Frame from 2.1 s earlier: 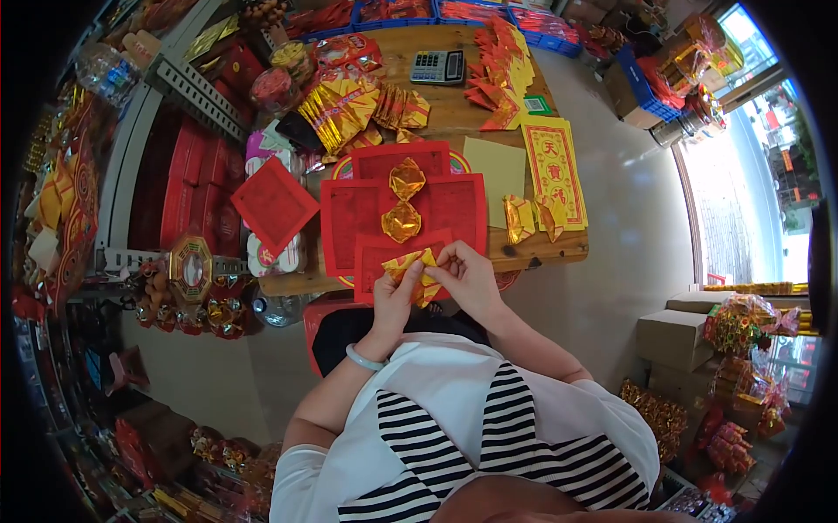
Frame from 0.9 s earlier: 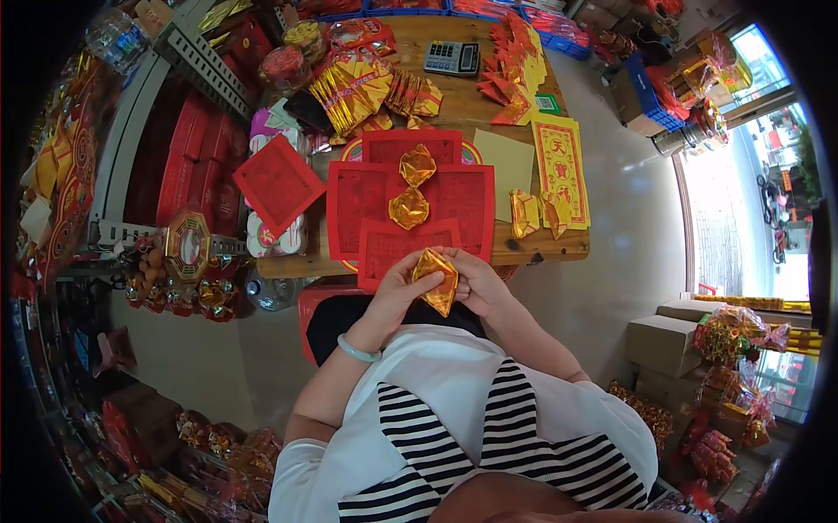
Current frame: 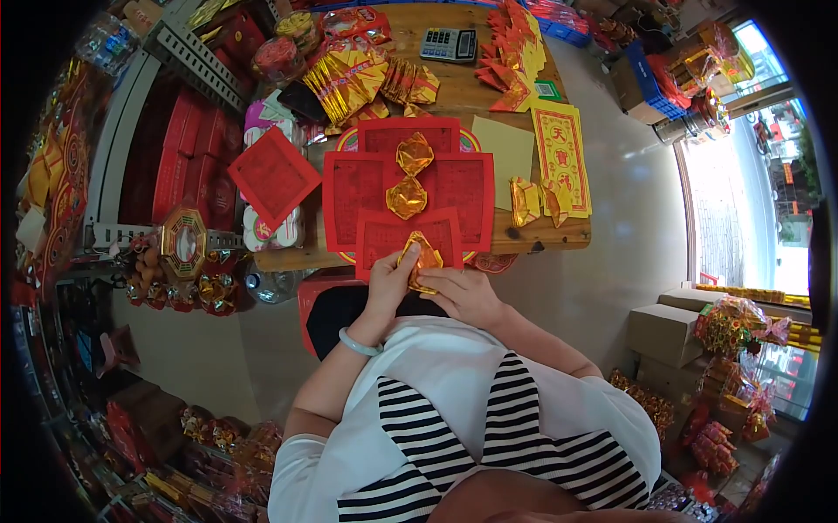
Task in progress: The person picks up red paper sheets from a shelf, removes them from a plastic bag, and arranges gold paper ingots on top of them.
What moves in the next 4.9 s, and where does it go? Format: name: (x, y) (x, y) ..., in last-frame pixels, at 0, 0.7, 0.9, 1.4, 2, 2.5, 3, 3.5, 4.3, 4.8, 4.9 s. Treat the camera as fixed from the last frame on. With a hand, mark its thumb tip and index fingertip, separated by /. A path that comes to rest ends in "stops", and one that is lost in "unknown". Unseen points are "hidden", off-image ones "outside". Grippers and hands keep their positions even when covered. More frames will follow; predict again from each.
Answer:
gold paper ingot: (420, 260) (408, 237) stops
gold paper ingot: hidden hidden hidden (541, 199) (540, 197) (537, 195) (433, 247) (450, 232) (438, 268) stops
left hand: (414, 250)/(421, 266) (383, 255)/(385, 251) (379, 257)/(383, 252) (403, 258)/(406, 257) (408, 264)/(410, 262) (423, 257)/(426, 255) (426, 242)/(430, 253) (443, 231)/(452, 235) (436, 267)/(436, 242) (432, 258)/(434, 259) (420, 251)/(425, 259)
right hand: (434, 290)/(429, 277) (404, 260)/(403, 243) (409, 261)/(411, 241) (538, 203)/(546, 203) (523, 204)/(534, 204) (542, 197)/(547, 198) (454, 241)/(462, 240) (469, 246)/(475, 251) (452, 249)/(441, 242) (448, 261)/(447, 243) (448, 273)/(445, 255)

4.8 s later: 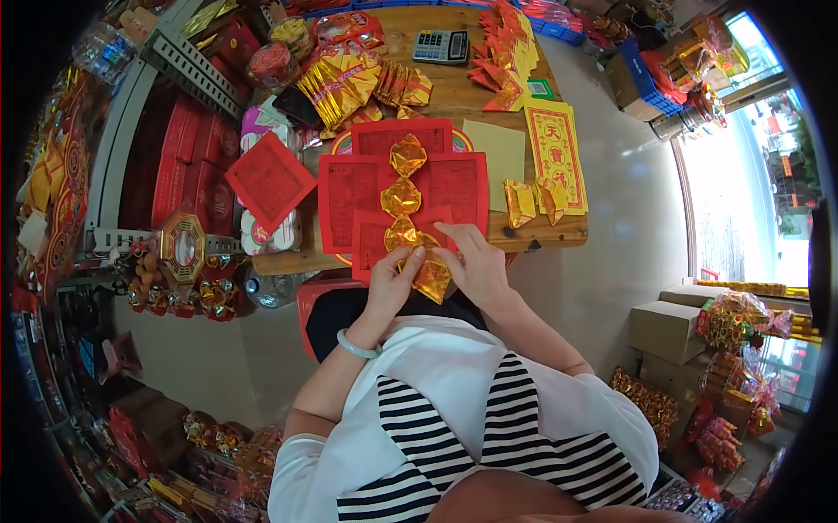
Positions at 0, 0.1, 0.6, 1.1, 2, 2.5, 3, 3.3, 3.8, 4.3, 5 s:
gold paper ingot: (428, 268) (426, 265) (442, 214) (438, 196) stops
gold paper ingot: hidden hidden hidden hidden (553, 195) (521, 207) (414, 256) (415, 261) (414, 274) (407, 263) (362, 198)
left hand: (424, 258)/(426, 260) (412, 252)/(418, 259) (392, 241)/(395, 234) (387, 249)/(390, 239) (405, 251)/(409, 245) (429, 246)/(434, 242) (414, 247)/(427, 251) (395, 244)/(416, 235) (415, 265)/(415, 257) (397, 254)/(402, 262) (350, 197)/(344, 194)
right hand: (439, 261)/(437, 243) (439, 273)/(435, 255) (445, 245)/(440, 233) (432, 221)/(434, 207) (557, 206)/(569, 200) (527, 218)/(534, 209) (435, 256)/(428, 254) (428, 249)/(417, 249) (423, 255)/(422, 238) (414, 293)/(401, 277) (450, 261)/(449, 241)

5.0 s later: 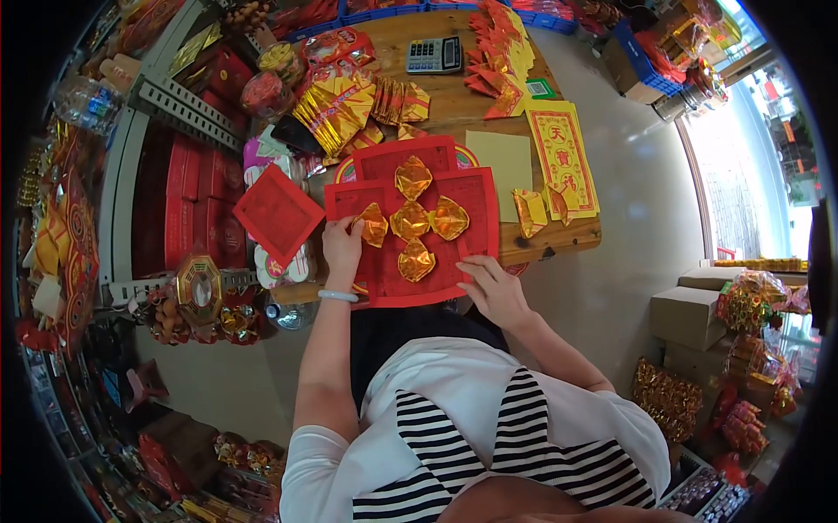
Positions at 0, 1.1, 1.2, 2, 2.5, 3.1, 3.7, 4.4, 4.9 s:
gold paper ingot: (558, 201) (563, 198) (562, 200) (548, 218) (493, 268) (490, 286) (510, 299) (468, 322) (442, 311)
left hand: (360, 223)/(354, 220) (360, 229)/(345, 221) (363, 234)/(348, 224) (457, 254)/(456, 248) (473, 258)/(473, 262) (472, 274)/(475, 277) (482, 263)/(521, 263) (466, 314)/(465, 292) (431, 296)/(440, 301)
right hand: (465, 285)/(462, 266) (560, 210)/(571, 203) (563, 204)/(575, 198) (555, 227)/(564, 225) (506, 264)/(518, 257) (503, 291)/(513, 289) (528, 293)/(524, 304) (483, 299)/(474, 290) (458, 317)/(453, 304)

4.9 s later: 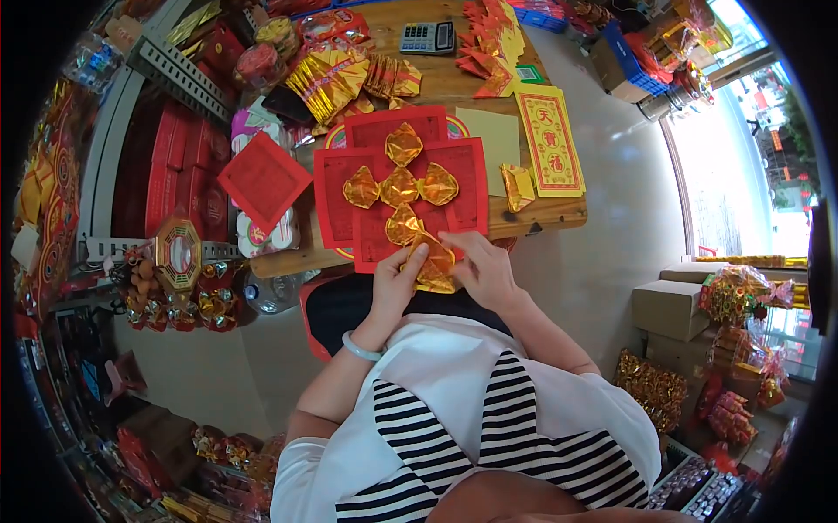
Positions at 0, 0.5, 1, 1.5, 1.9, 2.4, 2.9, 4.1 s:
gold paper ingot: (433, 264) (442, 173) (437, 140) stops
gold paper ingot: (517, 186) (517, 186) (517, 186) (506, 185) (513, 186) (515, 189) (436, 244) (430, 245)
left hand: (421, 252)/(429, 260) (392, 233)/(399, 227) stops
right hand: (450, 270)/(445, 256) (454, 208)/(448, 194) (439, 164)/(437, 149) (506, 166)/(513, 155) (523, 187)/(533, 184) (529, 197)/(539, 192) (454, 243)/(463, 235) (456, 230)/(448, 233)

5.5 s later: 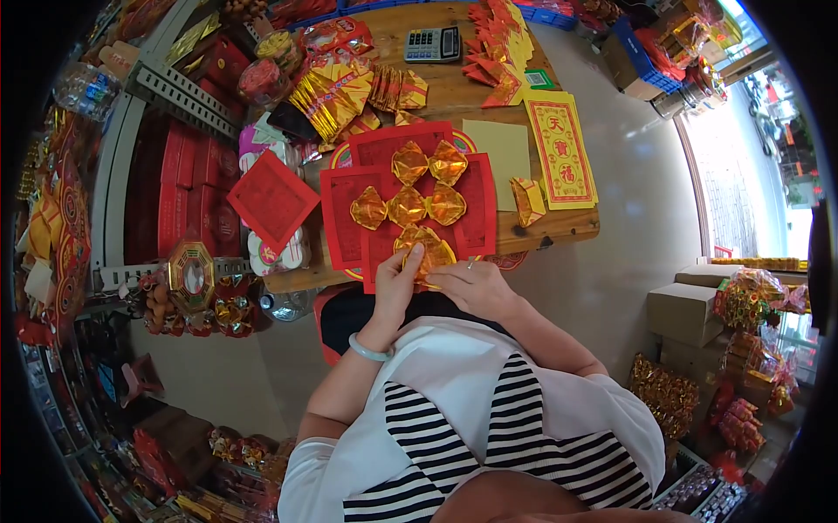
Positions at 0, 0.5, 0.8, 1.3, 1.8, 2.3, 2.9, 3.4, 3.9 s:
gold paper ingot: (433, 258) (364, 175) (371, 161) (376, 168) stops
gold paper ingot: (528, 200) (528, 200) (528, 200) (528, 200) (526, 198) (525, 200) (448, 252) (433, 269) (443, 265)
left hand: (416, 251)/(425, 262) (346, 174)/(346, 170) (355, 158)/(350, 156) (363, 163)/(356, 162) (360, 173)/(353, 169) (370, 238)/(370, 232) (452, 251)/(455, 255) (422, 241)/(447, 241) (421, 257)/(435, 233)
right hand: (438, 290)/(431, 271) (465, 275)/(464, 257) (474, 271)/(474, 254) (478, 262)/(477, 245) (536, 197)/(545, 192) (534, 204)/(546, 198) (466, 265)/(468, 259) (454, 260)/(450, 257) (465, 248)/(454, 242)

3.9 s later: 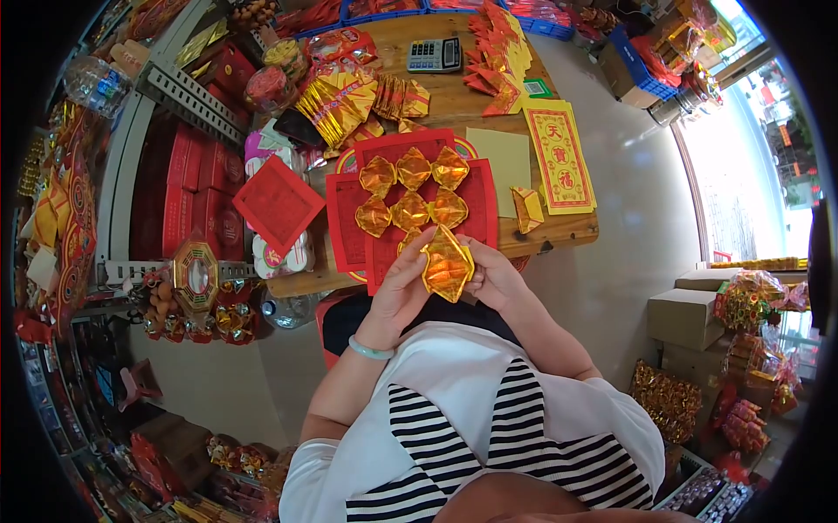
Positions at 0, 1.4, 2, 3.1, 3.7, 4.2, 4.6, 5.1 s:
gold paper ingot: (446, 264) (373, 269) (372, 250) (381, 249) stops
gold paper ingot: (526, 208) (526, 208) (526, 208) (522, 204) (525, 206) (484, 247) (453, 267) (461, 280)
left hand: (426, 254)/(438, 233) (356, 207)/(347, 210) (349, 218)/(343, 219) (365, 252)/(365, 247) (426, 272)/(428, 265) (466, 254)/(468, 253) (451, 251)/(464, 250) (456, 272)/(466, 254)
right hand: (468, 247)/(457, 242) (387, 290)/(384, 282) (386, 270)/(385, 265) (518, 204)/(527, 198) (536, 211)/(547, 207) (496, 258)/(499, 251) (472, 267)/(465, 262) (476, 259)/(462, 261)

